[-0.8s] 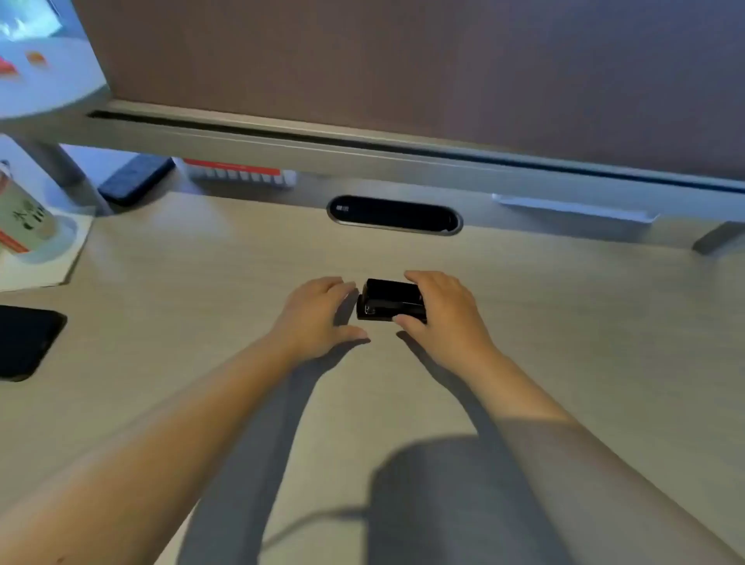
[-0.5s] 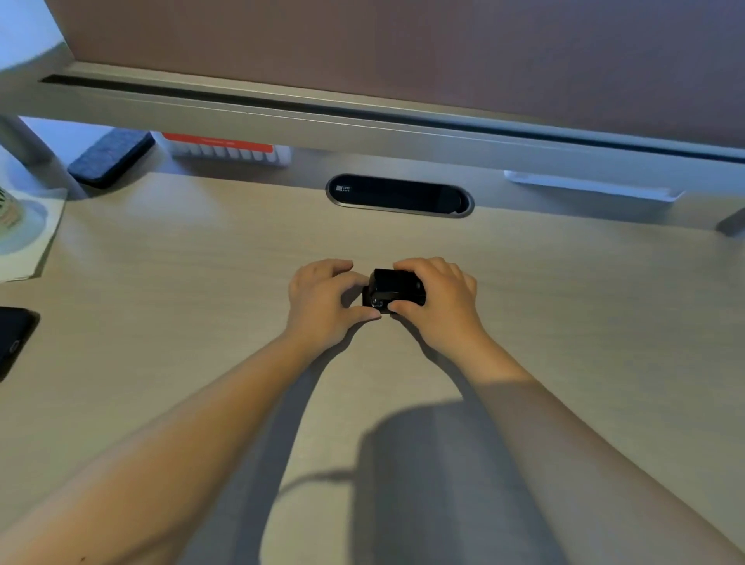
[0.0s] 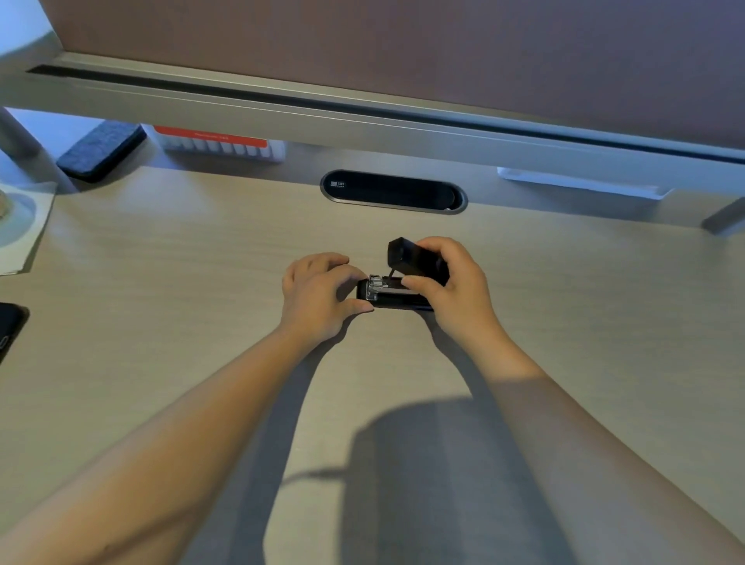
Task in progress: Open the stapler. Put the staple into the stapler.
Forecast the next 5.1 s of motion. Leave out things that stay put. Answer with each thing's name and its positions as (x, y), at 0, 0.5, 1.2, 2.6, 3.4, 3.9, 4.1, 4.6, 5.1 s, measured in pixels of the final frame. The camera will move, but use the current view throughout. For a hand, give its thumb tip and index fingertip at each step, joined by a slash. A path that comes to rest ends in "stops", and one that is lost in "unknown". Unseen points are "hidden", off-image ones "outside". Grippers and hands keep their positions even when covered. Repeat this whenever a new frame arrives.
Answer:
black stapler: (403, 285) (446, 291) (462, 323) outside outside outside outside (435, 560) outside
silver strip of staples: hidden (551, 437) hidden outside outside outside outside hidden hidden
left hand: (370, 297)/(364, 271) (369, 297)/(362, 270) (380, 334)/(367, 305) outside/(371, 515) outside/(371, 513) outside/(372, 511) outside/(370, 512) (329, 530)/(324, 477) (332, 529)/(325, 475)
right hand: (404, 276)/(407, 248) (515, 268)/(540, 237) (521, 401)/(573, 373) outside outside outside outside outside/(531, 519) outside/(577, 542)

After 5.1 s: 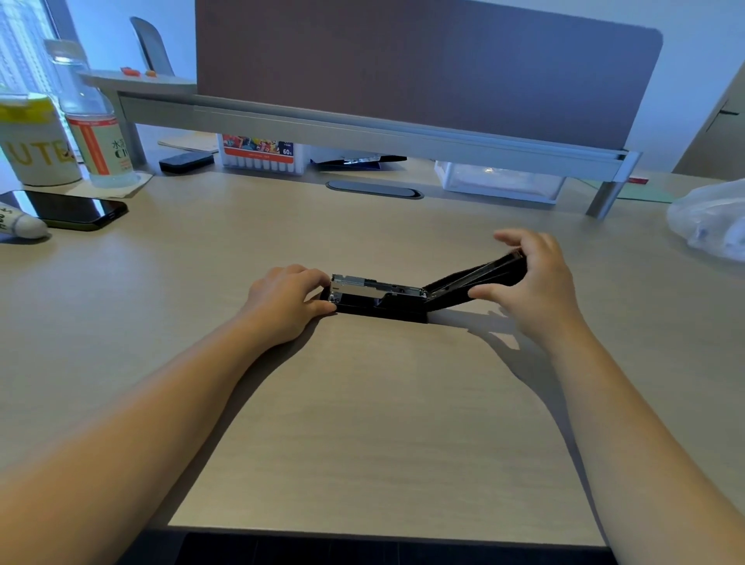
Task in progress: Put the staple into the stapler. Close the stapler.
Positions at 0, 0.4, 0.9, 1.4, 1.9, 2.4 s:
black stapler: (413, 297) (395, 293) (394, 291) (396, 294) (395, 294) (391, 244)
left hand: (334, 298)/(329, 277) (353, 302)/(348, 283) (371, 292)/(355, 283) (375, 265)/(362, 285) (375, 313)/(357, 291) (365, 254)/(352, 245)
right hand: (467, 286)/(488, 233) (412, 265)/(411, 246) (396, 293)/(399, 264) (409, 305)/(413, 279) (420, 316)/(431, 281) (409, 259)/(422, 241)

